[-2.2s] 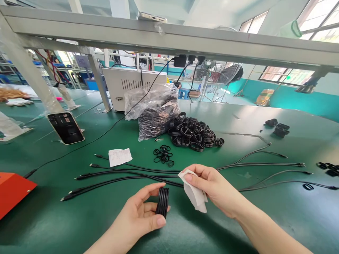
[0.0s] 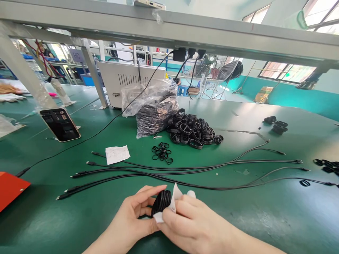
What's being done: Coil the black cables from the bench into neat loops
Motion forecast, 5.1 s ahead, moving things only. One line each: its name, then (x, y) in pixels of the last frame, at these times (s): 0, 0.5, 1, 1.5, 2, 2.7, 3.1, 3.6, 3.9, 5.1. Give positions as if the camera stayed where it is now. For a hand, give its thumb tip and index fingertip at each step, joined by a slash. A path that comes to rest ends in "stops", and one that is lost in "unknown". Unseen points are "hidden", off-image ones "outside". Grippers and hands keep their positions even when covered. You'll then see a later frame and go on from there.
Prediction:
coiled black cable: (161, 202) (161, 206) (161, 210) (162, 209) (161, 202) (159, 208) (156, 200) (156, 194) (152, 195) (169, 210)
white wiping cloth: (171, 203) (175, 197) (178, 195) (175, 198) (190, 221) (185, 222) (178, 210) (177, 207) (198, 207) (286, 206)
left hand: (167, 221)/(166, 187) (168, 224)/(169, 190) (169, 226)/(170, 190) (167, 226)/(167, 189) (164, 215)/(163, 187) (158, 194)/(163, 187) (150, 183)/(156, 180) (151, 184)/(154, 175) (145, 185)/(155, 171) (171, 224)/(173, 188)
right hand: (173, 219)/(164, 218) (177, 211)/(164, 207) (179, 208)/(165, 203) (180, 208)/(164, 205) (162, 202)/(168, 203) (165, 192)/(167, 206) (160, 213)/(161, 209) (163, 210)/(160, 200) (223, 180)/(230, 182) (172, 223)/(177, 217)

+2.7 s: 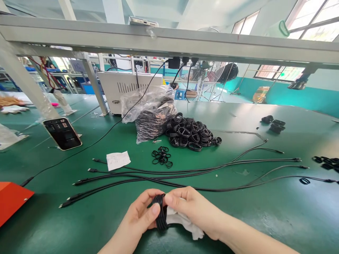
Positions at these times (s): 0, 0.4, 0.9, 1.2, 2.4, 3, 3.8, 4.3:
coiled black cable: (160, 212) (157, 205) (157, 199) (153, 199) (170, 214) (174, 224) (172, 226) (172, 222)
white wiping cloth: (184, 222) (178, 212) (177, 209) (199, 208) (281, 203) stops
left hand: (159, 198)/(163, 191) (150, 187)/(157, 184) (152, 189)/(155, 179) (147, 189)/(156, 175) (173, 227)/(173, 192) (179, 240)/(179, 204) (175, 240)/(180, 206) (178, 236)/(177, 205)
right hand: (165, 195)/(168, 210) (161, 217)/(162, 213) (164, 214)/(162, 204) (223, 181)/(230, 183) (173, 225)/(178, 220) (173, 216)/(186, 233) (176, 211)/(184, 230) (171, 221)/(185, 235)

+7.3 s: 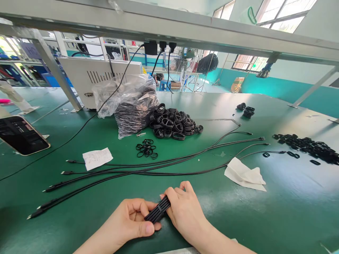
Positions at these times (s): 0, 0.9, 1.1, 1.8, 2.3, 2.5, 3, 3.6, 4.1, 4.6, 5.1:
coiled black cable: (158, 210) (140, 211) (140, 210) (142, 217) (145, 205) (148, 200) (151, 206) (151, 202) (152, 205) (150, 210) (146, 204)
white wiping cloth: (245, 175) (225, 182) (221, 183) (157, 198) (194, 190) (212, 190) (212, 190) (177, 211) (171, 192) (174, 180) (207, 186)
left hand: (156, 224)/(143, 220) (136, 220)/(146, 185) (136, 219)/(145, 185) (136, 226)/(149, 190) (150, 219)/(151, 180) (155, 216)/(153, 183) (161, 222)/(158, 193) (159, 216)/(155, 186) (159, 220)/(157, 187) (153, 214)/(157, 183) (146, 197)/(154, 179)

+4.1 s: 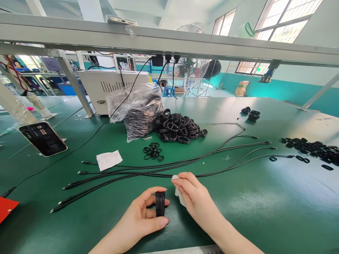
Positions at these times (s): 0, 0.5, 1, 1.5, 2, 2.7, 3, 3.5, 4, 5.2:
coiled black cable: (160, 204) (159, 208) (155, 202) (163, 204) (161, 201) (161, 202) (163, 205) (163, 206) (157, 209) (162, 191)
white wiping cloth: (179, 190) (181, 180) (211, 187) stops
left hand: (167, 218)/(164, 188) (162, 211)/(164, 184) (155, 196)/(161, 180) (168, 219)/(166, 186) (165, 207)/(162, 184) (168, 214)/(164, 186) (170, 217)/(166, 190) (171, 217)/(167, 190) (156, 217)/(159, 185) unknown
right hand: (181, 185)/(171, 182) (186, 183)/(175, 180) (168, 194)/(167, 199) (164, 206)/(175, 208) (162, 217)/(167, 184) (165, 214)/(167, 184) (167, 209)/(171, 213) (169, 205)/(173, 213) (176, 183)/(178, 192) (154, 198)/(153, 169)

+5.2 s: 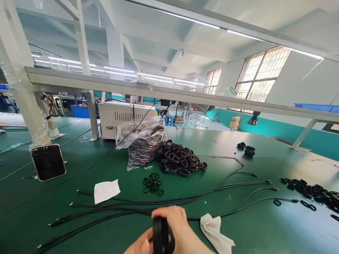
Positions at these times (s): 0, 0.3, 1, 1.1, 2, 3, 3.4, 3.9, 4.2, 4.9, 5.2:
white wiping cloth: (216, 234) (216, 234) (216, 234) (216, 234) (216, 234) (216, 234) (216, 234) (216, 234) (232, 243) outside outside
white paper slip: (106, 190) (106, 190) (106, 190) (106, 190) (107, 192) (106, 170) (109, 174) stops
long black cable: (185, 202) (185, 202) (185, 202) (185, 202) (185, 202) (185, 202) (185, 202) (185, 202) (185, 202) (185, 205) (198, 183)
right hand: (153, 246)/(155, 205) (168, 184)/(162, 165) (147, 169)/(147, 163) (144, 168)/(144, 163) (165, 249)/(160, 215) (163, 247)/(158, 216) (173, 223)/(169, 216) (184, 218)/(179, 210) unknown

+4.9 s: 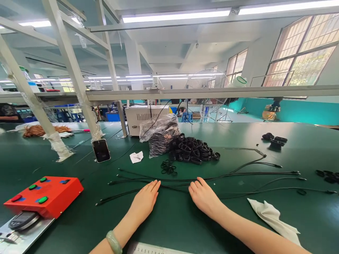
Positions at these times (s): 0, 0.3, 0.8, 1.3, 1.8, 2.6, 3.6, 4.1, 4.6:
long black cable: (193, 181) (202, 164) (156, 220) (156, 223) (145, 239) (126, 242) (152, 243) (126, 239) (144, 252)
left hand: (157, 191)/(162, 183) (143, 176)/(143, 173) (157, 226)/(163, 239) (172, 245)/(181, 230) (160, 248)/(169, 210) (135, 224)/(133, 188) (163, 251)/(177, 226) (134, 222)/(140, 190) (147, 228)/(157, 215)
right hand: (195, 187)/(189, 190) (202, 162)/(200, 166) (146, 217)/(160, 216) (146, 210)/(165, 206) (139, 212)/(158, 223) (147, 222)/(154, 240) (159, 219)/(158, 223) (150, 240)/(153, 247) unknown

